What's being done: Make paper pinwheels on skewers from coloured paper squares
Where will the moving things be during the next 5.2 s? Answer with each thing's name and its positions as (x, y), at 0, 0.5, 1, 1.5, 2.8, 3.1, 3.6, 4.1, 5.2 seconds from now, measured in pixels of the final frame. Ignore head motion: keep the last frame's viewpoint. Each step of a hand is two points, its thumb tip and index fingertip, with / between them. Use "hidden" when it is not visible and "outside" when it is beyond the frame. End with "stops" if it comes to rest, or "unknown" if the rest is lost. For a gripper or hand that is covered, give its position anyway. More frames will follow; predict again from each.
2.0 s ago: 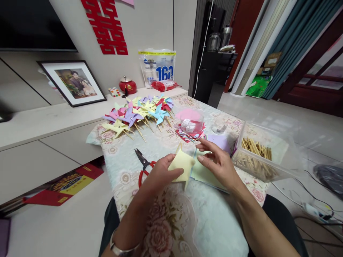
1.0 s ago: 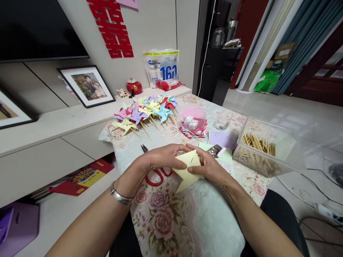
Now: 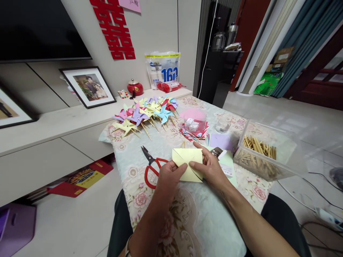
yellow paper square for a pinwheel: (188, 164) (182, 163) (176, 159) (179, 158) (184, 161) (183, 162) (182, 164) (184, 173) (190, 166)
left hand: (190, 164)/(189, 160) (185, 162)/(184, 159) (180, 159)/(179, 157) (183, 161)/(183, 158) (186, 168)/(187, 164) (186, 168)/(187, 165) (183, 170)/(183, 168) (180, 178)/(181, 180) (187, 165)/(188, 167)
right hand: (189, 162)/(193, 142) (193, 158)/(198, 140) (189, 166)/(183, 167) (187, 171)/(183, 173) (188, 169)/(191, 174) (187, 170)/(191, 174) (187, 166)/(193, 172) (187, 174)/(184, 149) (192, 164)/(196, 141)

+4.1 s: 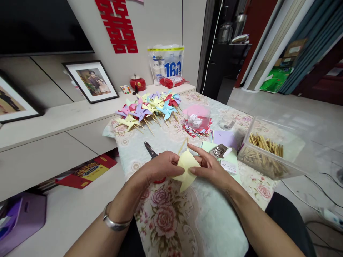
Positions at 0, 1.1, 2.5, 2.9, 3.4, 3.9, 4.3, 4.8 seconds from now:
yellow paper square for a pinwheel: (187, 168) (193, 162) (181, 156) (182, 156) (184, 159) (186, 160) stops
left hand: (183, 173)/(184, 176) (191, 161)/(191, 163) (183, 154)/(183, 155) (187, 156)/(186, 156) (190, 161)/(188, 158) (191, 163)/(190, 159) (191, 164)/(190, 159) (189, 166)/(190, 163)
right hand: (190, 170)/(187, 145) (195, 160)/(200, 137) (196, 162)/(190, 156) (192, 166)/(187, 169) (189, 166)/(190, 169) (189, 169)/(193, 172) stops

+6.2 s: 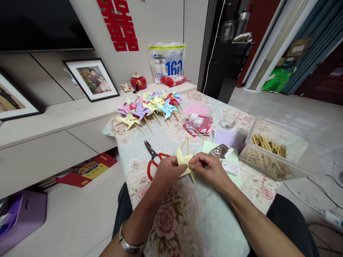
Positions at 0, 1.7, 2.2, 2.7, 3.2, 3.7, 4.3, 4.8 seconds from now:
yellow paper square for a pinwheel: (185, 163) (191, 167) (192, 162) (184, 162) (179, 161) (180, 162) (182, 164) (182, 164)
left hand: (189, 166)/(189, 164) (187, 157)/(188, 164) (198, 163)/(194, 160) (190, 163)/(189, 161) (183, 160)/(186, 158) (185, 162)/(185, 162) (189, 166)/(189, 164) (189, 165)/(188, 162)

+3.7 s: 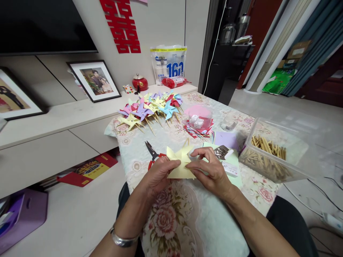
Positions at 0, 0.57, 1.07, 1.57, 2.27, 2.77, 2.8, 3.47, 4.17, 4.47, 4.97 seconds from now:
yellow paper square for a pinwheel: (181, 162) (183, 164) (183, 164) (184, 164) (184, 166) (184, 166) (184, 166) (184, 166) (191, 144) (192, 146) (188, 144)
left hand: (185, 162)/(185, 163) (189, 166)/(190, 165) (189, 166)/(189, 163) (192, 166)/(190, 163) (191, 169)/(189, 165) (191, 170)/(189, 166) (191, 170)/(189, 166) (191, 170)/(190, 168) (194, 143)/(192, 142) (195, 146)/(193, 144) (191, 144)/(190, 142)
right hand: (193, 167)/(185, 167) (189, 174)/(187, 175) (191, 170)/(191, 174) (192, 168)/(195, 172) (193, 169)/(194, 173) (192, 170)/(194, 174) (193, 170)/(194, 174) (191, 170)/(192, 174) (218, 149)/(216, 153) (224, 154)/(220, 157) (218, 152)/(218, 157)

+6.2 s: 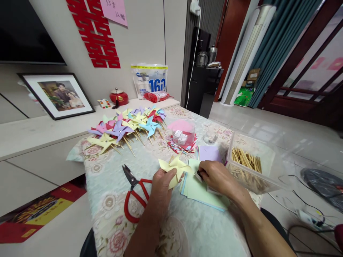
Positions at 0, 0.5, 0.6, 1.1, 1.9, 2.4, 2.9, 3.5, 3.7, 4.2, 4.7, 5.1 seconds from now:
yellow paper square for a pinwheel: (175, 169) (179, 169) (179, 170) (179, 171) (169, 167) (178, 172) stops
small metal pin: hidden (195, 168) (195, 168) (189, 168) (184, 173) (181, 176) (181, 174) (179, 176) (179, 176) (181, 176) hidden hidden
left hand: (179, 168)/(178, 170) (181, 169)/(180, 166) (183, 170)/(181, 166) (184, 171)/(182, 166) (173, 166)/(172, 167) (185, 174)/(181, 168) (186, 175)/(183, 168) (184, 174)/(180, 169) (183, 174)/(180, 168) (184, 175)/(181, 169) (184, 171)/(182, 166) (186, 173)/(184, 167)
right hand: (205, 172)/(202, 175) (199, 167)/(197, 171) (197, 168)/(196, 172) (193, 170)/(190, 170) (189, 197)/(185, 202) (185, 179)/(182, 180) (184, 177)/(182, 175) (181, 179)/(181, 181) (182, 179)/(180, 180) (183, 179)/(184, 183) (187, 173)/(187, 177) (186, 173)/(186, 178)

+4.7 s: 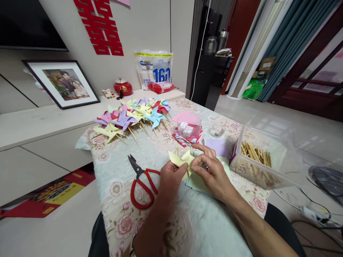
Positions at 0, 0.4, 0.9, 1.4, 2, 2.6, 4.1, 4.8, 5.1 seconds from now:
left hand: (190, 162)/(188, 157) (192, 165)/(189, 159) (192, 165)/(189, 159) (192, 166)/(191, 160) (193, 167)/(192, 163) (192, 167)/(191, 163) (193, 166)/(189, 158) stops

